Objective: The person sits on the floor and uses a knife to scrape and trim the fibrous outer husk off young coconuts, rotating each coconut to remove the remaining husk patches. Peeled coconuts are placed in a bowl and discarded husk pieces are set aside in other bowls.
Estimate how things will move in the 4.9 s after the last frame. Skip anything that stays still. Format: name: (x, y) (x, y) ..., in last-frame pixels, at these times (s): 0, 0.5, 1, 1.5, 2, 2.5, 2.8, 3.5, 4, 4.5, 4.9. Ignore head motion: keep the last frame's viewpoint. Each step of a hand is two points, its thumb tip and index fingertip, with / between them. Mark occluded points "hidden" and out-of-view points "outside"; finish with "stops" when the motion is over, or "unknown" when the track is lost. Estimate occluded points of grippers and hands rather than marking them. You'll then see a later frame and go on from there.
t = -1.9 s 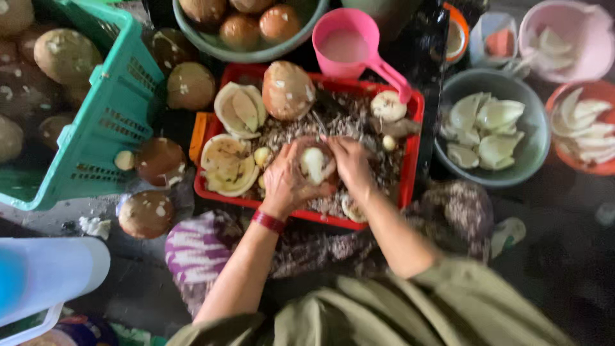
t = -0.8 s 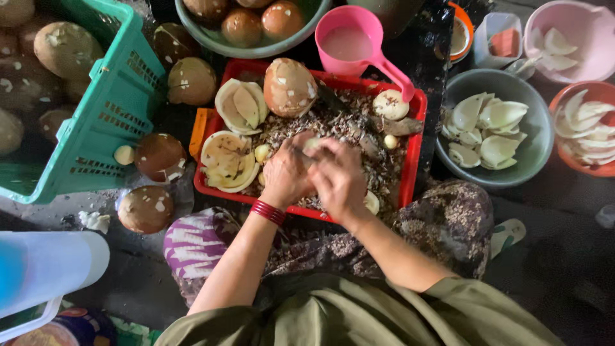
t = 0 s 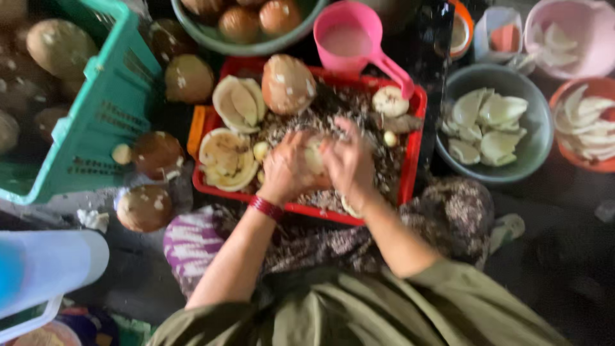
small dark peeling knife: hidden (327, 132) (330, 121) (325, 126) (323, 136) (320, 147) (320, 141) (321, 130) (321, 122) (330, 128) (316, 146)
left hand: (330, 177)/(316, 134) (335, 181)/(315, 134) (329, 185)/(293, 139) (332, 179)/(314, 133) (331, 178)/(317, 132) (327, 168)/(310, 124) (334, 174)/(315, 131) (330, 170)/(314, 132) (330, 185)/(311, 134) (330, 188)/(303, 139) (329, 168)/(310, 126)
right hand: (326, 151)/(325, 147) (326, 141)/(325, 135) (342, 138)/(334, 137) (326, 142)/(323, 138) (321, 143)/(321, 141) (331, 149)/(329, 142) (330, 151)/(329, 149) (327, 150)/(326, 148) (326, 140)/(329, 137) (343, 140)/(337, 144) (328, 152)/(327, 146)

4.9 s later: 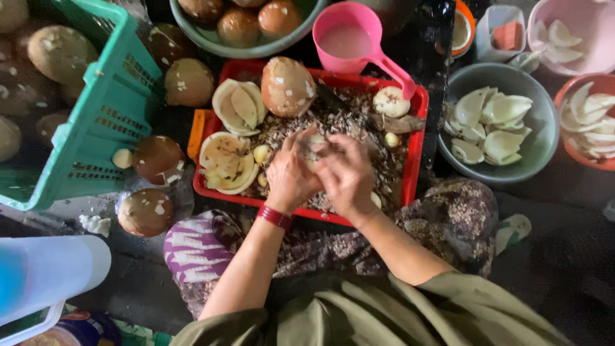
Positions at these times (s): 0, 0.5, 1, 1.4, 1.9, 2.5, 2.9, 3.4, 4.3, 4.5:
small dark peeling knife: (317, 147) (320, 121) (302, 143) (337, 133) (307, 150) (301, 149) (329, 126) (325, 138) (309, 134) (335, 117)
left hand: (331, 168)/(311, 127) (333, 165)/(316, 136) (333, 168)/(321, 131) (334, 188)/(314, 137) (334, 167)/(317, 130) (337, 173)/(318, 132) (337, 176)/(318, 135) (335, 174)/(321, 135) (337, 181)/(320, 132) (336, 174)/(306, 128)
right hand: (329, 153)/(328, 146) (324, 147)/(323, 137) (323, 143)/(326, 136) (343, 142)/(334, 145) (330, 149)/(330, 138) (324, 155)/(327, 144) (338, 147)/(337, 137) (333, 147)/(331, 134) (332, 142)/(333, 137) (343, 133)/(336, 127)

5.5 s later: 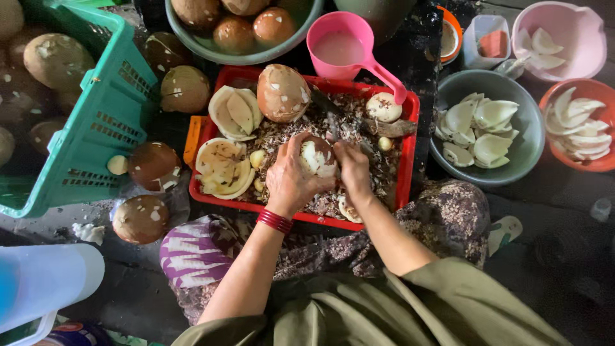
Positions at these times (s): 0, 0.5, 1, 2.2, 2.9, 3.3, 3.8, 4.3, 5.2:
small dark peeling knife: (333, 129) (302, 154) (320, 119) (319, 125) (327, 121) (330, 136) stops
left hand: (332, 179)/(305, 133) (328, 162)/(306, 132) (331, 176)/(307, 135) (332, 186)/(314, 136) (332, 179)/(311, 132) (332, 182)/(312, 137) (329, 183)/(317, 136) (332, 176)/(313, 134) (329, 178)/(319, 135)
right hand: (337, 147)/(325, 141) (325, 149)/(323, 139) (324, 141)/(317, 136) (324, 142)/(323, 144) (330, 148)/(323, 142) (332, 145)/(328, 143) (331, 147)/(331, 143) (327, 150)/(329, 144) (332, 154)/(332, 147)

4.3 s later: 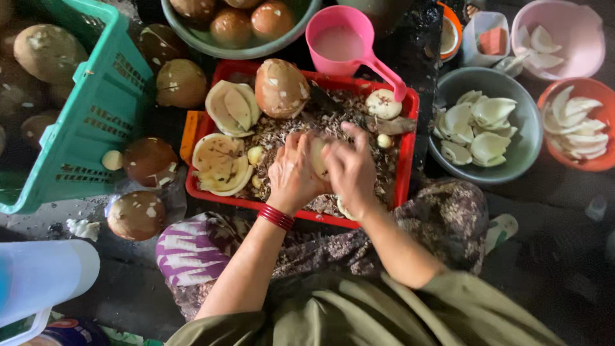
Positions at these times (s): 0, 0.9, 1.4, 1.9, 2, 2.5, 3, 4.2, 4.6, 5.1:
partly peeled white coconut: (316, 161) (316, 162) (316, 161) (309, 161) (309, 159) (309, 158) (312, 155) (310, 156) (309, 156) (301, 164)
small dark peeling knife: (328, 137) (326, 135) (324, 128) (340, 125) (336, 119) (333, 123) (329, 127) (322, 124) (315, 120) (289, 146)
left hand: (331, 174)/(313, 132) (327, 176)/(319, 132) (330, 174)/(318, 131) (326, 185)/(290, 134) (324, 186)/(285, 136) (326, 164)/(308, 129) (332, 176)/(302, 130) (324, 184)/(302, 128) (324, 177)/(301, 131) (324, 172)/(305, 129)
right hand: (326, 148)/(328, 142) (331, 152)/(332, 144) (332, 143)/(327, 142) (342, 135)/(332, 136) (342, 137)/(331, 136) (323, 153)/(322, 154) (335, 138)/(327, 140) (336, 142)/(325, 139) (321, 144)/(312, 141) (315, 153)/(314, 142)

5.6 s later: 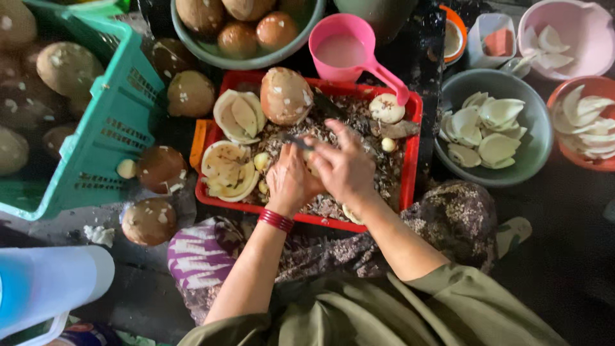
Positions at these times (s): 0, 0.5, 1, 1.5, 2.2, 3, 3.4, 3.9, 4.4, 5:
partly peeled white coconut: (308, 168) (320, 168) (316, 164) (318, 166) (315, 165) (321, 167) (322, 169) (319, 164) (289, 152) (278, 144)
small dark peeling knife: (300, 142) (325, 135) (324, 127) (326, 133) (335, 128) (324, 127) (334, 131) (343, 135) hidden hidden
large knife with wooden handle: (373, 120) (373, 120) (373, 120) (373, 120) (373, 120) (373, 120) (373, 120) (373, 120) (365, 119) (364, 108)
left hand: (331, 178)/(308, 137) (331, 187)/(311, 142) (334, 186)/(312, 139) (333, 189)/(315, 141) (329, 183)/(305, 139) (335, 191)/(315, 144) (330, 196)/(322, 149) (331, 193)/(311, 138) (278, 157)/(274, 138) (256, 155)/(273, 134)
right hand: (319, 157)/(319, 145) (331, 144)/(324, 142) (330, 143)/(319, 142) (336, 141)/(329, 149) (342, 144)/(333, 139) (329, 151)/(324, 150) (337, 142)/(334, 149) (345, 146)/(342, 139) (357, 117)/(352, 111) (354, 96)/(358, 96)

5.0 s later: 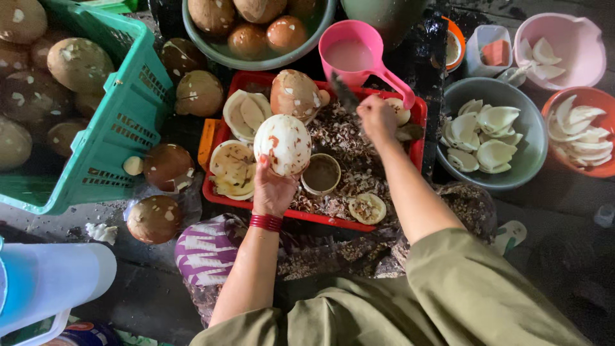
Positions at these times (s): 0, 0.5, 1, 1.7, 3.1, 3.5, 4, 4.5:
partly peeled white coconut: (283, 145) (292, 139) (301, 134) (295, 137) (287, 140) (287, 146) (303, 157) (314, 163)
large knife with wooden handle: (365, 112) (371, 122) (340, 161) (315, 151) (321, 148) (311, 152) (338, 157) (364, 161)
left hand: (261, 155)/(277, 135) (262, 148)/(285, 128) (267, 128)/(295, 114) (259, 134)/(283, 119) (266, 141)/(275, 115) (268, 150)/(266, 119) (302, 144)/(289, 121) (329, 163)/(304, 134)
right hand: (356, 100)/(359, 100) (362, 132)/(364, 118) (333, 173)/(330, 164) (325, 177)/(322, 172) (335, 169)/(327, 175) (320, 169)/(330, 160) (328, 182)/(322, 130) (311, 194)/(317, 138)

